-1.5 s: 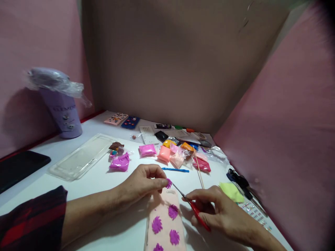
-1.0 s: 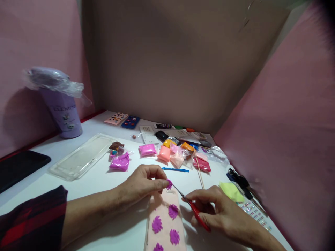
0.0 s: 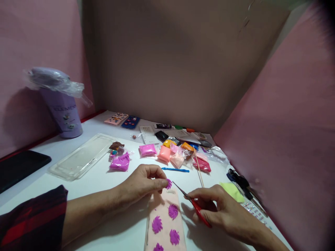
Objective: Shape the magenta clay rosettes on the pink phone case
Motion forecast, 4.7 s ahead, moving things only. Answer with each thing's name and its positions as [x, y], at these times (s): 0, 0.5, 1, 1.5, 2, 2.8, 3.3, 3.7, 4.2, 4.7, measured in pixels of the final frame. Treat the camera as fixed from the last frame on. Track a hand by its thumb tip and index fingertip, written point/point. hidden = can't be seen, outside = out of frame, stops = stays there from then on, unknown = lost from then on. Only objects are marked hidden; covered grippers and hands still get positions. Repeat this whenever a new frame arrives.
small red-handled scissors: [193, 202] [195, 187] [181, 181] [182, 183] [180, 185] [180, 188] [181, 202] stops
magenta clay rosette: [169, 184] [170, 187] [172, 197] [172, 193] [167, 193] [165, 186] [163, 175] stops
left hand: [170, 182]/[166, 185] [172, 187]/[168, 189] [177, 194]/[167, 198] [175, 189]/[169, 191] [171, 194]/[166, 192] [169, 187]/[166, 186] [162, 176]/[161, 176] stops
right hand: [200, 213]/[186, 201] [190, 190]/[185, 184] [177, 187]/[173, 180] [179, 186]/[174, 177] [176, 189]/[172, 179] [175, 193]/[173, 183] [183, 208]/[181, 207] [181, 212]/[176, 204] [184, 210]/[176, 200] [184, 212]/[176, 202]

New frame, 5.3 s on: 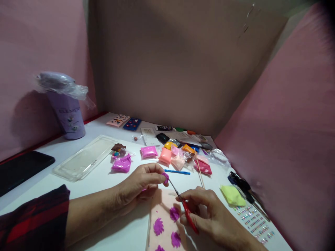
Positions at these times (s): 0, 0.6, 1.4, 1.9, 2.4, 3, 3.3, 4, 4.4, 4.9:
small red-handled scissors: [184, 204] [186, 203] [188, 206] [188, 207] [189, 206] stops
magenta clay rosette: [165, 179] [166, 180] [167, 184] stops
left hand: [168, 179]/[166, 179] [168, 180]/[166, 180] [169, 184]/[167, 183] [169, 187]/[167, 186] [169, 186]/[168, 185] [170, 183]/[168, 183] [173, 184]/[168, 184] [171, 185]/[167, 184] stops
right hand: [183, 215]/[178, 205] [187, 212]/[178, 203] [185, 215]/[180, 204] [189, 217]/[181, 206] [191, 215]/[186, 215] [193, 218]/[184, 209] [192, 218]/[183, 208] [192, 215]/[184, 207] [195, 217]/[185, 209] [193, 218]/[185, 209]

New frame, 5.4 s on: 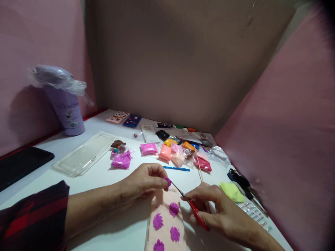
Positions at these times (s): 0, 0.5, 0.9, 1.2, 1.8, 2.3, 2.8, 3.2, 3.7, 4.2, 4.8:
small red-handled scissors: [191, 203] [191, 202] [193, 202] [191, 203] [192, 202] [195, 198] [184, 178] [178, 183] [184, 176] [186, 173] [188, 174]
magenta clay rosette: [167, 183] [167, 183] [167, 182] [167, 182] [168, 182] [167, 184] [170, 197] [170, 197] [171, 187] [170, 183] [169, 183]
left hand: [173, 184]/[167, 181] [173, 183]/[167, 181] [173, 182]/[167, 182] [172, 182]/[167, 181] [174, 182]/[168, 181] [172, 184]/[167, 183] [174, 199]/[168, 196] [171, 199]/[167, 198] [169, 186]/[169, 186] [168, 187]/[168, 183] [172, 186]/[167, 184]
right hand: [194, 214]/[184, 206] [194, 212]/[184, 204] [194, 210]/[185, 201] [194, 213]/[186, 207] [194, 212]/[184, 202] [196, 209]/[187, 195] [180, 184]/[175, 177] [176, 188]/[170, 179] [176, 181]/[176, 168] [176, 177]/[179, 166] [179, 177]/[180, 166]

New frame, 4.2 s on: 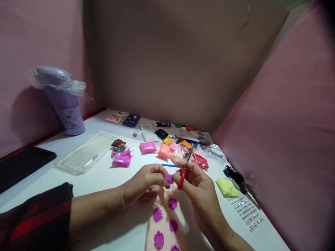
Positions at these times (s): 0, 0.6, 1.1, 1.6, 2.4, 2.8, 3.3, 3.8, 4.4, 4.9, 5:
small red-handled scissors: [184, 170] [186, 171] [192, 196] [189, 200] [190, 200] [190, 201] [190, 204] [190, 205] stops
magenta clay rosette: [169, 179] [168, 180] [166, 180] [166, 181] [167, 184] [167, 187] [167, 189] [167, 191] stops
left hand: [168, 183]/[167, 179] [171, 182]/[166, 180] [169, 181]/[164, 179] [169, 183]/[165, 181] [168, 187]/[166, 185] [169, 189]/[166, 187] [169, 192]/[166, 189] [167, 194]/[166, 192] [166, 194]/[166, 192] [166, 197]/[166, 195] [166, 197]/[165, 195]
right hand: [175, 174]/[178, 163] [178, 173]/[179, 164] [194, 208]/[184, 198] [190, 216]/[181, 203] [194, 214]/[186, 200] [194, 215]/[186, 200] [197, 221]/[185, 203] [197, 219]/[185, 206] [199, 218]/[186, 205] stops

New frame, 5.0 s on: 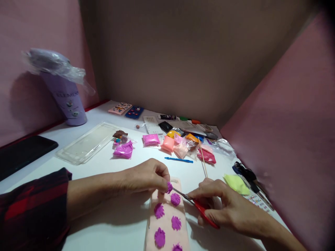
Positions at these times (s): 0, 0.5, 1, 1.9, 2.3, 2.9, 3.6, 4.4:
right hand: [205, 217]/[188, 201] [202, 212]/[190, 207] [205, 215]/[192, 209] [204, 216]/[195, 210] [205, 215]/[195, 210] [203, 213]/[194, 213] [207, 218]/[192, 207] [202, 214]/[192, 207]

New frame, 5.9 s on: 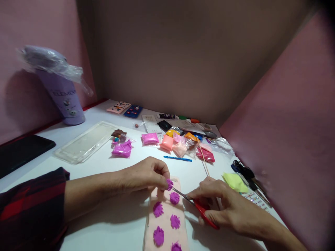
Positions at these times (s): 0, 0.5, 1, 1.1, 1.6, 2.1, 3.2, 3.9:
right hand: [203, 215]/[189, 200] [203, 214]/[189, 201] [203, 213]/[189, 202] [203, 213]/[189, 201] [203, 211]/[192, 207] [204, 216]/[189, 202] [202, 210]/[189, 204] [202, 209]/[189, 198]

